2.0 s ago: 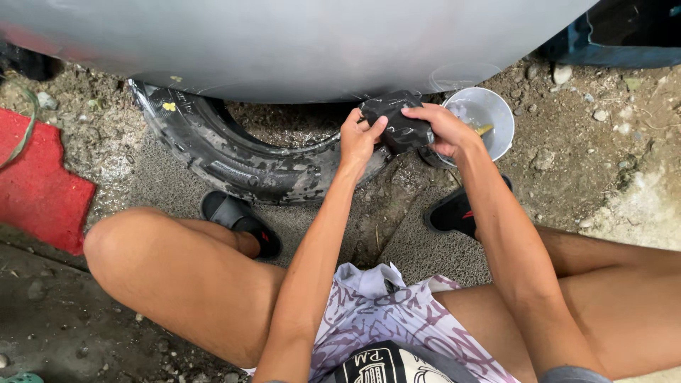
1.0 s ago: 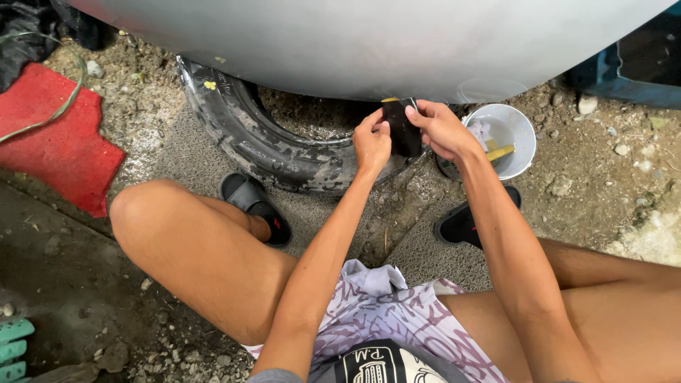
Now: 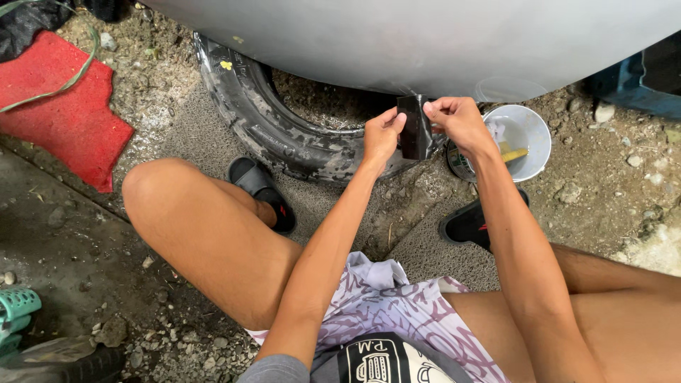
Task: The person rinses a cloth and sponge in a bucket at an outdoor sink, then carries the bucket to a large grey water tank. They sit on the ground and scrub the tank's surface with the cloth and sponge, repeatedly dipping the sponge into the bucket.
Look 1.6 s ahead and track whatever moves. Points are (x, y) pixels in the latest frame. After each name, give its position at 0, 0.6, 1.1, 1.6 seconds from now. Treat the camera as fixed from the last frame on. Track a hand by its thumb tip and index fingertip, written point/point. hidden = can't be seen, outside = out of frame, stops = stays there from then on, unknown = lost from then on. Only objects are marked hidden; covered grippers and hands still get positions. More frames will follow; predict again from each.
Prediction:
sanding block wrapped in black and yellow sandpaper: (415, 128) (413, 122) (409, 116) (410, 112)
left hand: (408, 108)/(409, 98) (399, 104)/(409, 101) (395, 106)/(409, 99) (390, 103)/(403, 95)
right hand: (421, 102)/(420, 111) (408, 102)/(407, 105) (400, 120)/(426, 97) (403, 116)/(420, 95)

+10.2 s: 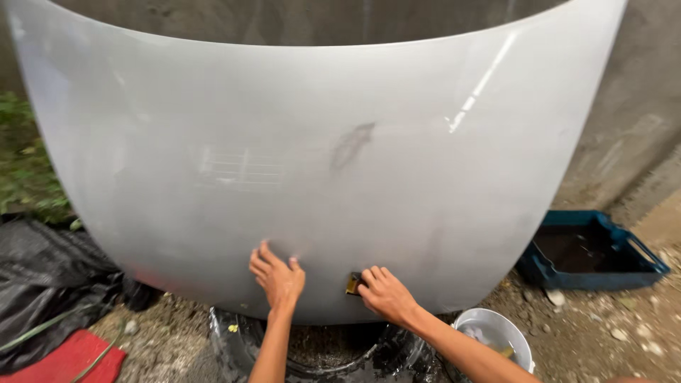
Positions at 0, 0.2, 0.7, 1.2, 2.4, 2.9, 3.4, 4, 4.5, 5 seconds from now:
sanding block wrapped in black and yellow sandpaper: (355, 284) (360, 254) (354, 241) (346, 252) (355, 257) (353, 271) (328, 255) (289, 232) (364, 256) (369, 267)
left hand: (296, 258)/(262, 239) (321, 251)/(313, 253) (344, 236)/(342, 235) (336, 242)/(331, 237) (341, 264)/(366, 251) (344, 281)/(359, 272) (321, 267)/(335, 260) (286, 247)/(295, 231) (346, 262)/(367, 257) (348, 270)/(370, 269)
right hand: (362, 294)/(364, 286) (358, 270)/(367, 257) (348, 252)/(357, 238) (349, 238)/(355, 222) (391, 225)/(386, 192) (392, 226)/(387, 194) (395, 229)/(393, 197) (403, 232)/(398, 198) (400, 230)/(395, 195) (398, 230)/(394, 196)

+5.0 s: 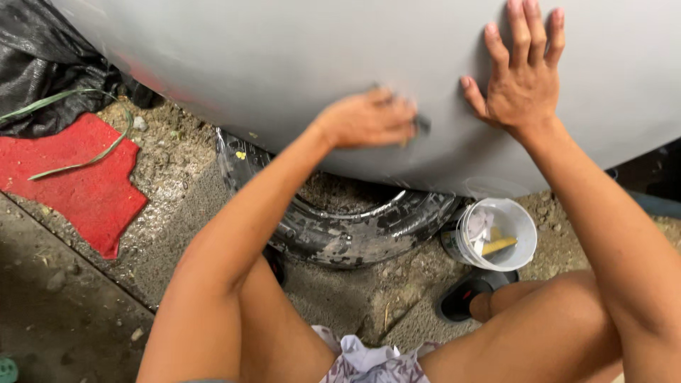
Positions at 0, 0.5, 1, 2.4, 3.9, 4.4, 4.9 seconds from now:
sanding block wrapped in black and yellow sandpaper: (409, 120) (413, 135) (403, 112) (400, 174) (419, 150) (412, 170) (412, 173)
left hand: (381, 116)/(409, 123) (394, 142)/(417, 140) (374, 117)/(400, 117) (373, 160)/(370, 170) (438, 155)/(418, 138) (418, 182)/(415, 161) (415, 185)/(421, 162)
right hand: (468, 80)/(490, 21) (464, 75)/(488, 16) (469, 80)/(490, 19) (460, 69)/(486, 6) (474, 77)/(496, 23) stops

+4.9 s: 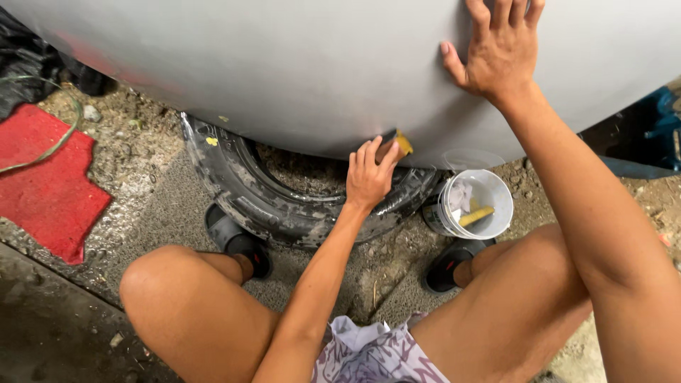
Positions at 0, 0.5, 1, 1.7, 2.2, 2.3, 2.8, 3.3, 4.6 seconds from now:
sanding block wrapped in black and yellow sandpaper: (392, 148) (355, 109) (278, 109) (275, 109) (245, 65) (197, 50) (324, 28) outside outside
left hand: (395, 160)/(400, 137) (365, 113)/(354, 89) (297, 101)/(263, 92) (298, 97)/(261, 88) (265, 57)/(226, 43) (213, 38)/(176, 32) (336, 50)/(316, 16) outside outside
right hand: (450, 44)/outside (452, 46)/outside (455, 47)/outside (452, 45)/outside (453, 46)/outside (454, 46)/outside (453, 46)/outside (439, 39)/outside (531, 53)/outside

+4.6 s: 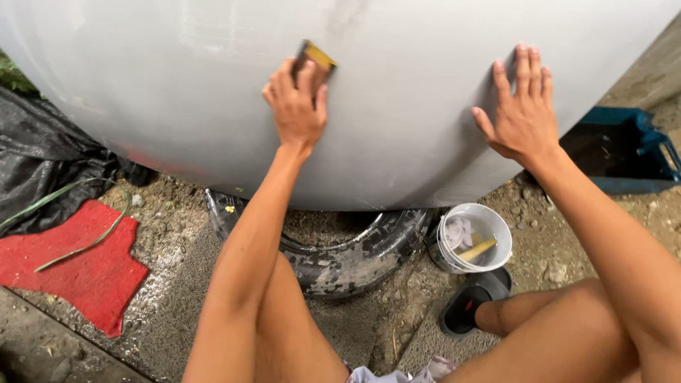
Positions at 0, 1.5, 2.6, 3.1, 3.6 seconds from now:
sanding block wrapped in black and yellow sandpaper: (314, 66) (413, 162) (342, 71) (365, 178) (322, 85)
left hand: (326, 84)/(312, 59) (404, 161)/(426, 159) (349, 91)/(344, 71) (346, 183)/(368, 186) (323, 109)/(319, 94)
right hand: (473, 105)/(500, 55) (506, 88)/(560, 45) (504, 86)/(561, 40) (506, 100)/(557, 62) (509, 104)/(552, 74)

